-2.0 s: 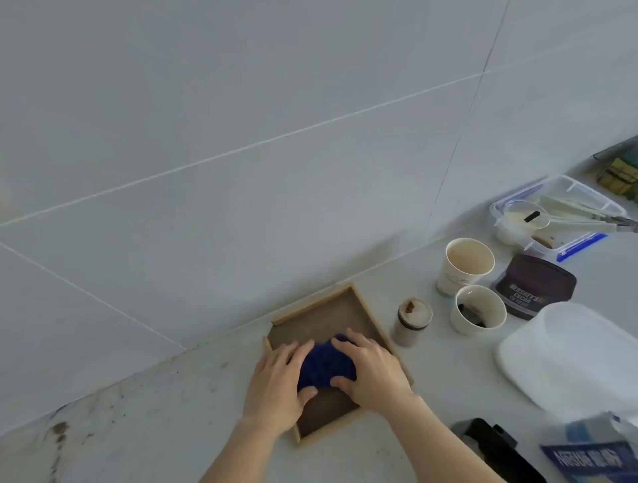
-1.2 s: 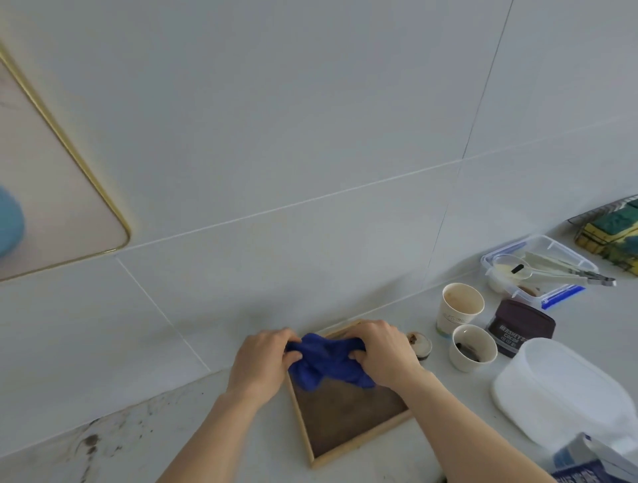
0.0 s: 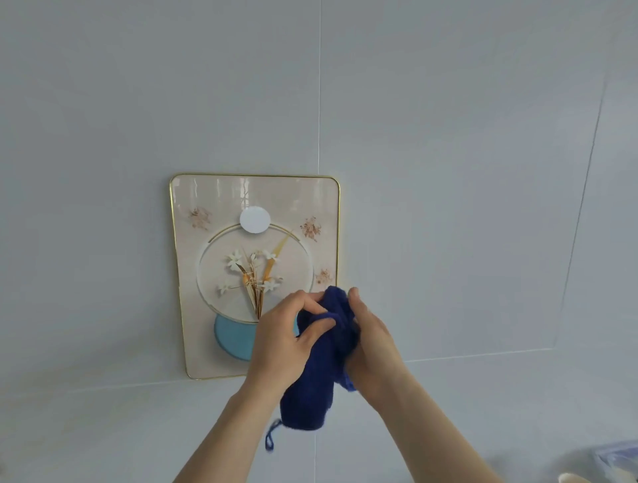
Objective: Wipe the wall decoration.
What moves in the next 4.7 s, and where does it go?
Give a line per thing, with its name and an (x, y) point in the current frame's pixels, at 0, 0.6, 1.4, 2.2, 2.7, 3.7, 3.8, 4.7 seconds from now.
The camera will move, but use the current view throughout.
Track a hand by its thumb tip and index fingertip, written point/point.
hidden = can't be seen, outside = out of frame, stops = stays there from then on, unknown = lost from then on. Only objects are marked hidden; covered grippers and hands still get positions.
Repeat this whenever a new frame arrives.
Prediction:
dark blue rag: (321, 361) (334, 291) (328, 266) (356, 322) (336, 281) (305, 255) (306, 264) (324, 289)
left hand: (329, 318)/(325, 316) (303, 273)/(291, 244) (294, 267)/(282, 234) (289, 264)/(282, 235) (290, 264)/(281, 234) stops
right hand: (346, 292)/(322, 301) (343, 269)/(338, 252) (318, 264)/(319, 245) (346, 325)/(318, 308) (346, 250)/(349, 221) (299, 223)/(296, 205) (294, 234)/(289, 217) (318, 261)/(309, 249)

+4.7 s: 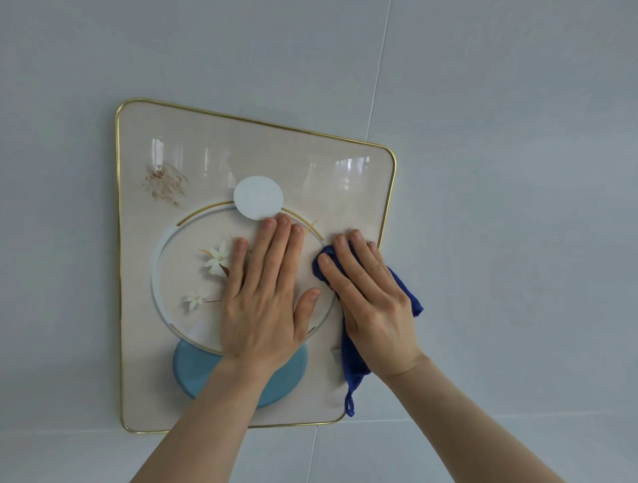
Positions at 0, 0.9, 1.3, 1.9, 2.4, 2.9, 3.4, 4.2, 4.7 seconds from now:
dark blue rag: (353, 319) (333, 298) (180, 199) (194, 189) (218, 231) (224, 225) (223, 253) (237, 457) outside
left hand: (311, 278)/(289, 224) (198, 234)/(181, 171) (110, 204)/(80, 139) (119, 212)/(107, 154) (116, 209)/(92, 151) (106, 208)/(87, 150) (109, 208)/(89, 151) (73, 210)/(73, 166) (218, 465)/(243, 398)
right hand: (347, 274)/(333, 254) (390, 238)/(368, 200) (221, 132)/(196, 88) (160, 159)/(157, 114) (160, 218)/(125, 183) (199, 204)/(157, 168) (175, 239)/(148, 212) (250, 424)/(216, 394) (254, 455)/(271, 433)

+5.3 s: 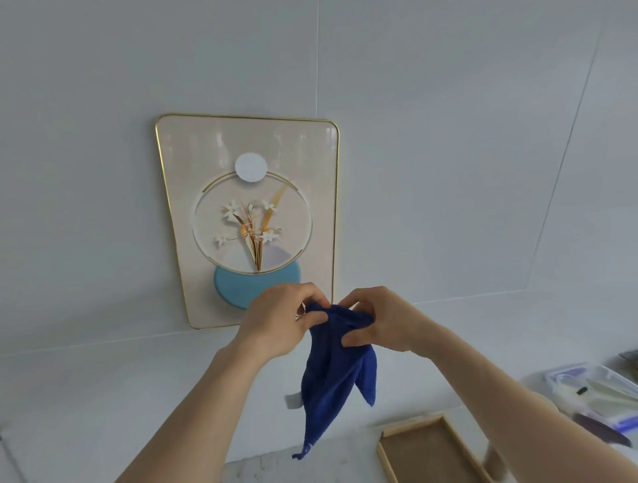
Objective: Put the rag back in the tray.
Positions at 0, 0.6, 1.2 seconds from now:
dark blue rag: (335, 364) (423, 383) (440, 442)
left hand: (323, 310)/(326, 305) (401, 351)/(399, 346) (424, 425)/(425, 415)
right hand: (345, 342)/(339, 319) (425, 360)/(411, 345) (454, 431)/(438, 421)

